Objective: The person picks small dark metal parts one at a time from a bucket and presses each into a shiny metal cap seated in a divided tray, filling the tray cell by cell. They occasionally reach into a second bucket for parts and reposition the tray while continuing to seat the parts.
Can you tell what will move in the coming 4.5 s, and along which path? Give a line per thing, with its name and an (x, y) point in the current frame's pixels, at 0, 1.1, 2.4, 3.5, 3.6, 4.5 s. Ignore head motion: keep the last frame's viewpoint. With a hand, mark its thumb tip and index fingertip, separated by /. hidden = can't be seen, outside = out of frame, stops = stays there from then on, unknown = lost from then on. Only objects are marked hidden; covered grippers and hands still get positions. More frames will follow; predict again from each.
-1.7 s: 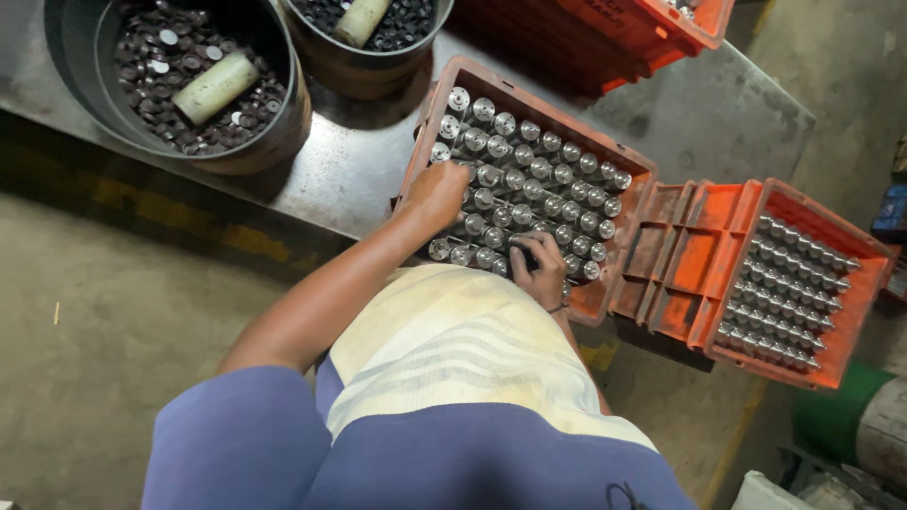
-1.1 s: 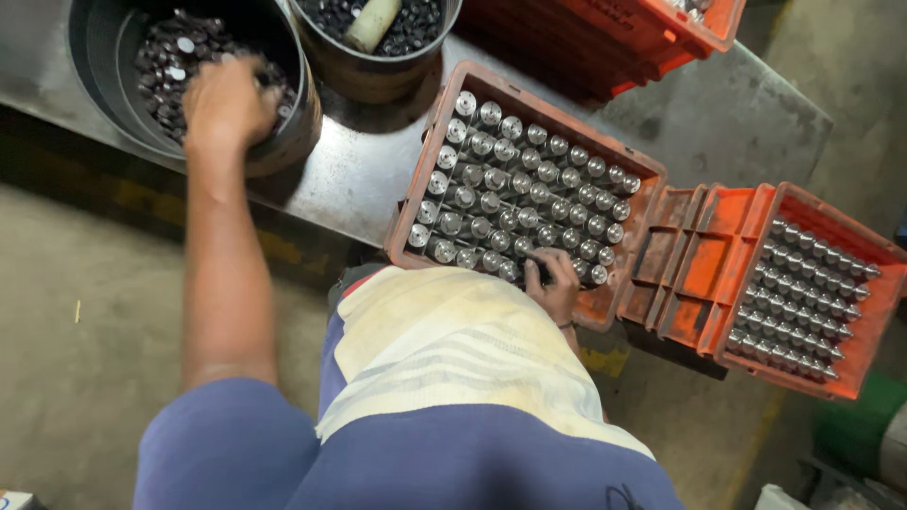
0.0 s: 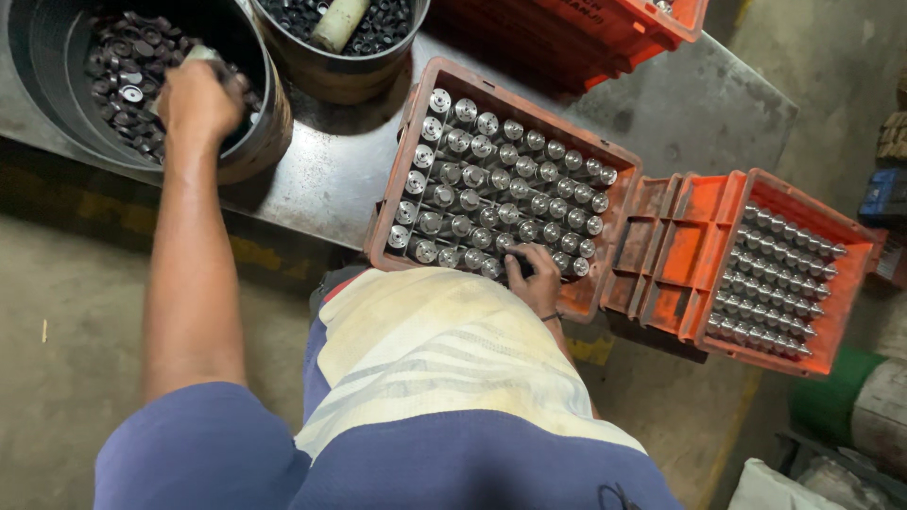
cream plastic cylinder: (203, 62) (221, 105) stops
left hand: (243, 77)/(225, 77) (481, 199)/(486, 214) (475, 197)/(478, 198) (479, 203)/(474, 200) (484, 208)/(480, 213) (485, 220)/(487, 236)
right hand: (509, 257)/(512, 248) (490, 192)/(484, 182) (487, 174)/(485, 165) (499, 154)/(504, 143) (511, 130)/(518, 120) (481, 240)/(481, 220)

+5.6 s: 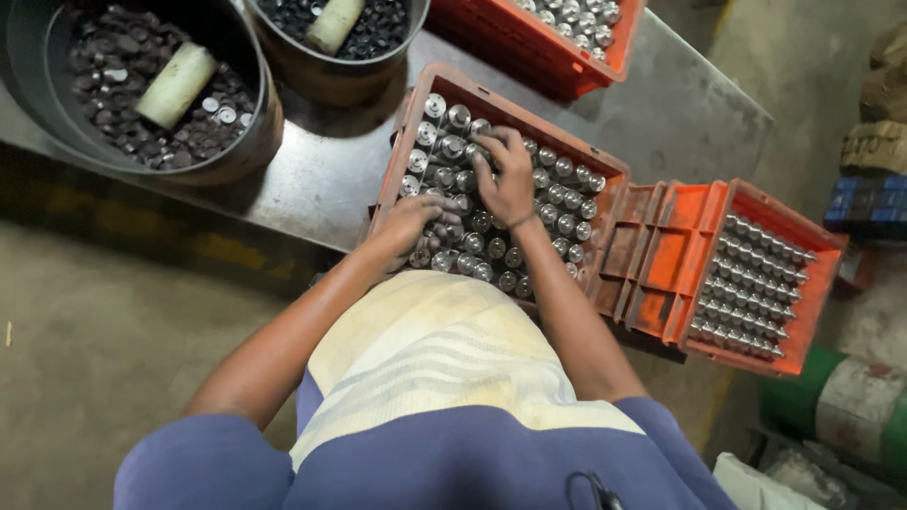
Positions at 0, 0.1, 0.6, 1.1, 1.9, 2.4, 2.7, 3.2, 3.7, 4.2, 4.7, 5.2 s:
handful of small dark metal parts: (442, 222) (442, 221) (403, 237) (397, 243) (388, 255) (408, 267) (408, 246) hidden hidden hidden hidden hidden
left hand: (438, 209)/(456, 208) (438, 213)/(453, 204) (428, 250)/(420, 242) (370, 278)/(378, 266) (392, 246)/(409, 238) (412, 267)/(422, 257) (417, 240)/(421, 245) (411, 252)/(424, 245) (383, 272)/(426, 251) (204, 90)/(199, 70) (209, 131)/(207, 67) (216, 106)/(205, 93)
right hand: (472, 154)/(472, 135) (467, 190)/(468, 171) (469, 251)/(469, 245) (421, 304)/(423, 294) (411, 257)/(411, 246) (409, 284)/(410, 258) (455, 264)/(456, 255) (445, 235)/(458, 234) (455, 242)/(465, 234) (471, 302)/(480, 293) (466, 301)/(472, 295) (461, 299)/(469, 294)

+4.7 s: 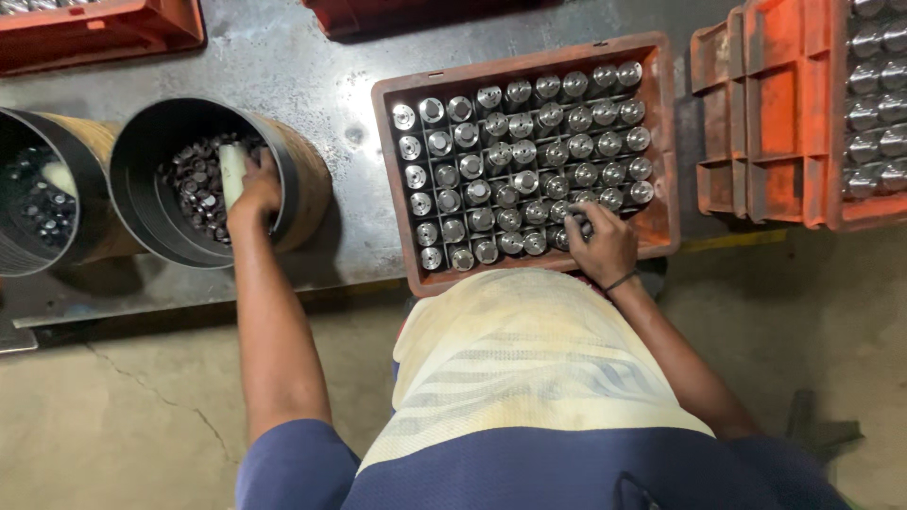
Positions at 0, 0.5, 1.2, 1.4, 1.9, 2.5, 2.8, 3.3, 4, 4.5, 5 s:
handful of small dark metal parts: hidden hidden (469, 213) (488, 206) (490, 161) (487, 154) (482, 157) (435, 154) (450, 155) (479, 124) (485, 132)
left hand: (296, 182)/(270, 133) (289, 160)/(280, 154) (458, 179)/(468, 185) (493, 180)/(497, 190) (497, 150)/(486, 149) (499, 160)/(485, 154) (502, 154)/(471, 148) (451, 143)/(457, 151) (473, 151)/(470, 144) (493, 120)/(491, 110) (491, 109)/(478, 99)
right hand: (568, 217)/(573, 208) (563, 218)/(569, 209) (500, 232)/(498, 213) (501, 210)/(502, 209) (516, 199)/(515, 194) (514, 204)/(513, 197) (522, 197)/(520, 191) (516, 144)/(515, 143) (509, 135)/(522, 126) (526, 118)/(534, 109) (508, 107)/(531, 102)

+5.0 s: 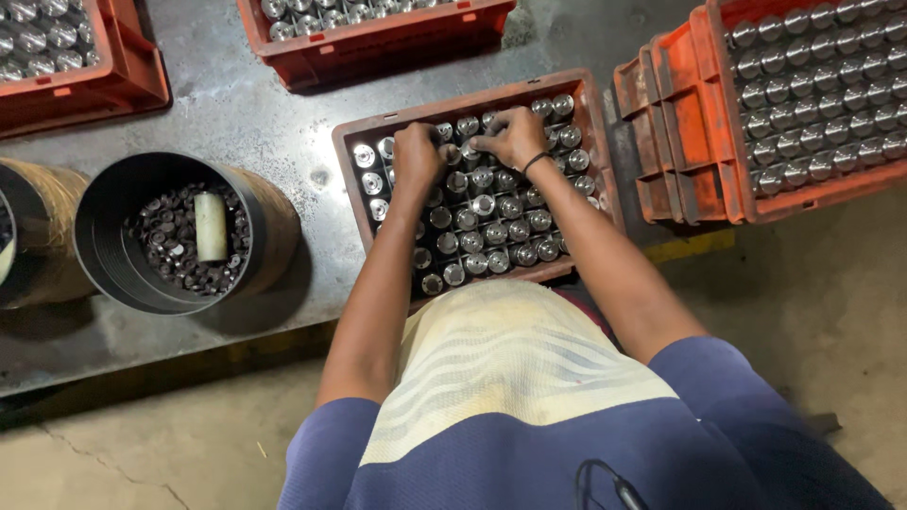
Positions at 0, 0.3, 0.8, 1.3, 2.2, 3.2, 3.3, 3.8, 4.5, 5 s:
handful of small dark metal parts: (447, 166) (451, 170) (429, 156) (431, 177) (434, 216) hidden hidden hidden hidden hidden
left hand: (451, 146)/(438, 137) (451, 155)/(456, 152) (447, 152)/(441, 151) (448, 124)/(426, 130) (450, 214)/(452, 201) (472, 256)/(489, 236) (471, 268)/(481, 250) (448, 242)/(440, 210) (235, 175)/(196, 173) (207, 148)/(213, 177)
right hand: (467, 143)/(487, 137) (465, 172)/(464, 150) (472, 148)/(477, 139) (454, 119)/(484, 120) (487, 190)/(488, 181) (531, 219)/(531, 213) (534, 225)/(534, 219) (532, 225)/(534, 216) (544, 194)/(547, 186) (547, 181)/(551, 175)

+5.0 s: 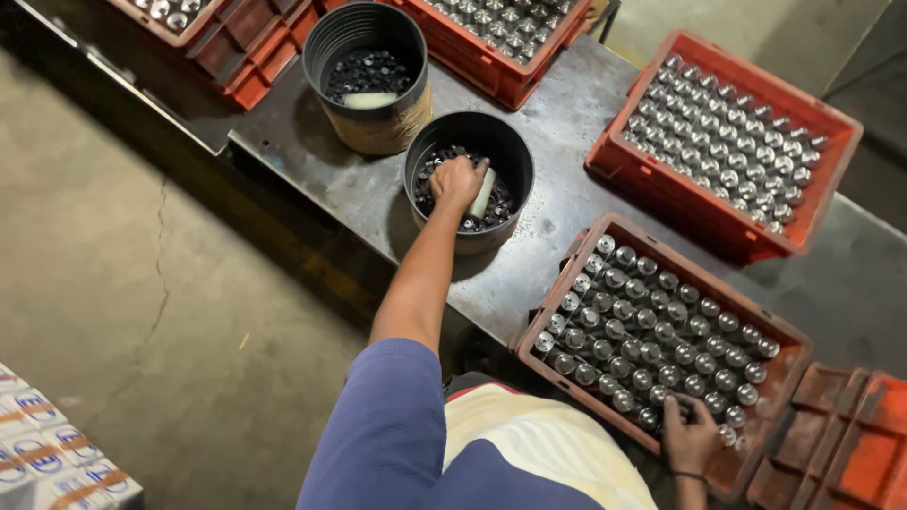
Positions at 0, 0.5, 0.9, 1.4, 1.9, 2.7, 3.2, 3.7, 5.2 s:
handful of small dark metal parts: hidden (500, 185) (603, 357) (577, 348) (567, 355) (590, 354) (555, 339) (555, 337) (506, 357)
left hand: (491, 154)/(469, 170) (512, 174)/(507, 193) (618, 359)/(600, 365) (586, 330)/(587, 344) (573, 334)/(584, 342) (599, 345)/(588, 349) (569, 333)/(567, 343) (578, 337)/(569, 333) (511, 338)/(523, 335)
right hand: (670, 393)/(675, 392) (649, 387)/(652, 382) (610, 368)/(608, 352) (609, 367)/(617, 353) (598, 346)/(615, 342) (595, 370)/(599, 341) (613, 357)/(602, 357) (614, 381)/(613, 374) (583, 364)/(579, 359)

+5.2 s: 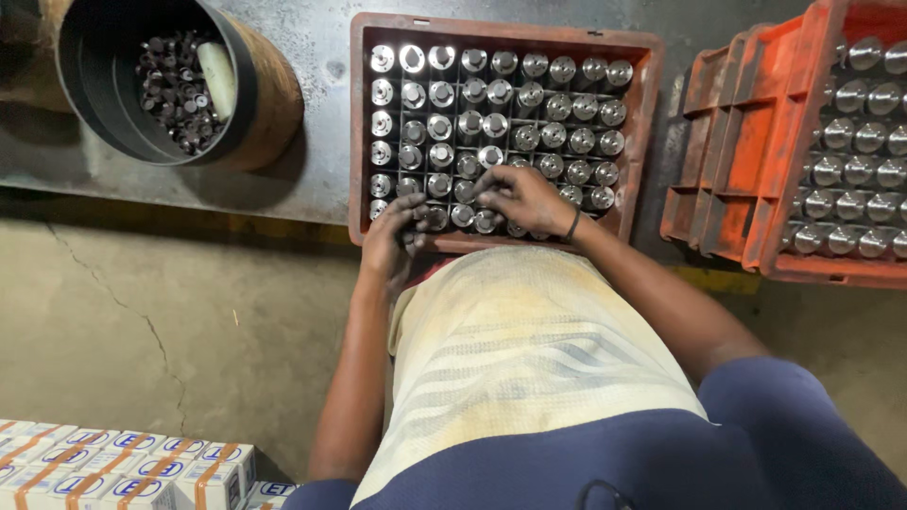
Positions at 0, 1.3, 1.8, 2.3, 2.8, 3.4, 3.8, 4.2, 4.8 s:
handful of small dark metal parts: (411, 231) (361, 219) (398, 236) (353, 232) (355, 226) (357, 219) (358, 214) (371, 128) hidden
left hand: (406, 211)/(418, 200) (373, 207)/(369, 197) (385, 210)/(392, 201) (358, 220)/(358, 211) (379, 196)/(373, 196) (402, 219)/(393, 217) (370, 206)/(374, 191) (387, 125)/(379, 123) (393, 72)/(350, 61)
right hand: (481, 199)/(479, 194) (376, 155)/(379, 147) (405, 220)/(394, 208) (379, 172)/(388, 155) (404, 149)/(399, 136) (395, 125)/(400, 114) (384, 103)/(389, 93) (449, 105)/(436, 85) (436, 77)/(428, 60)

